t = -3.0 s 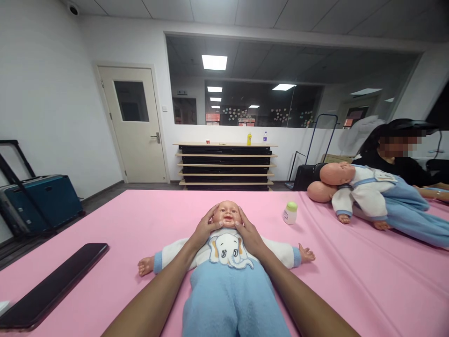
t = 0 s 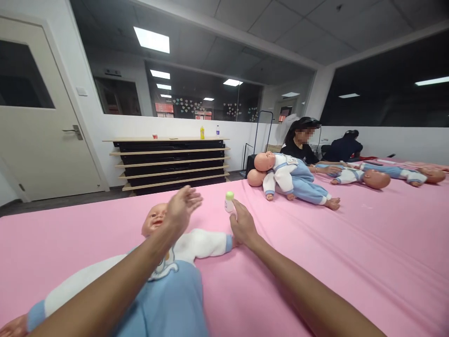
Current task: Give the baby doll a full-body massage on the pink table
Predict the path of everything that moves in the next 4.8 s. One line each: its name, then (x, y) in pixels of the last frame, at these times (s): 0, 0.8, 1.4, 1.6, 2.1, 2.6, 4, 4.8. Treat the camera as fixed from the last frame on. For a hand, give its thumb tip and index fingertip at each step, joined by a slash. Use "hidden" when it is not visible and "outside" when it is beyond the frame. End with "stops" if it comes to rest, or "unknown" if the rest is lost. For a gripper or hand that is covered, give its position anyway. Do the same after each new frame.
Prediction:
left hand: (187, 186)/(195, 188) (211, 181)/(222, 187) unknown
right hand: (235, 213)/(231, 197) (210, 212)/(216, 190) unknown

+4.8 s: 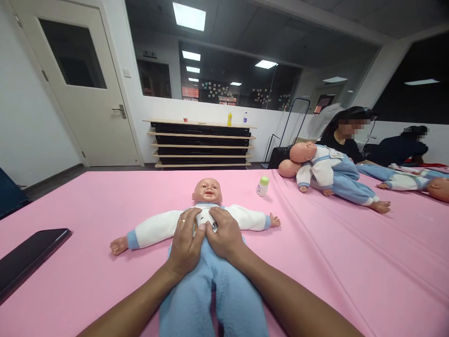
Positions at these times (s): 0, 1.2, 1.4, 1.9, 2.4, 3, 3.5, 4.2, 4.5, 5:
left hand: (202, 224)/(205, 212) (194, 223)/(198, 205) (198, 224)/(201, 206) (202, 226)/(207, 212) (212, 231)/(225, 222) (198, 221)/(207, 210) (199, 227)/(208, 219) (210, 226)/(216, 213) (203, 220)/(201, 206) (191, 218)/(184, 202)
right hand: (211, 222)/(208, 213) (204, 236)/(194, 234) (202, 236)/(192, 229) (210, 225)/(207, 210) (218, 225)/(212, 211) (211, 232)/(204, 221) (206, 228)/(201, 215) (222, 216)/(219, 207) (219, 220)/(214, 210) (207, 234)/(196, 223)

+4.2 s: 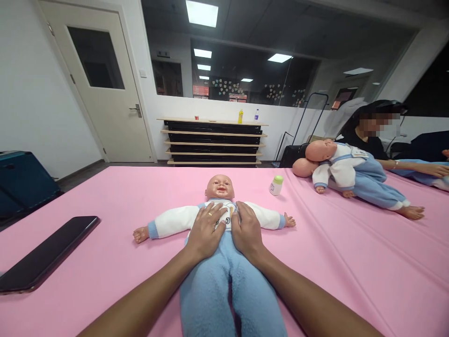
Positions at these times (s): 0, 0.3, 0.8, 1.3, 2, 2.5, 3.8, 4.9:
left hand: (224, 221)/(229, 209) (217, 216)/(215, 201) (206, 213)/(199, 197) (222, 226)/(231, 222) (213, 215)/(213, 201) (218, 224)/(225, 218) (216, 223)/(221, 209) (208, 216)/(212, 200)
right hand: (236, 212)/(233, 203) (233, 216)/(228, 206) (221, 228)/(211, 218) (234, 212)/(233, 202) (225, 226)/(219, 214) (224, 221)/(220, 208) (216, 229)/(210, 209) (219, 235)/(209, 220)

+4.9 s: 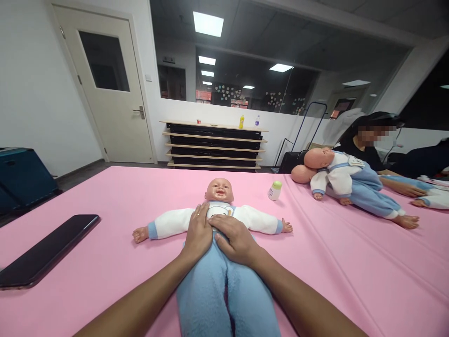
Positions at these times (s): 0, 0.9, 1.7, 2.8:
left hand: (208, 219)/(212, 202) (224, 223)/(230, 211) (205, 216)/(208, 202) (149, 234)/(156, 225)
right hand: (218, 236)/(209, 222) (233, 222)/(228, 207) (224, 220)/(221, 207) (283, 236)/(274, 222)

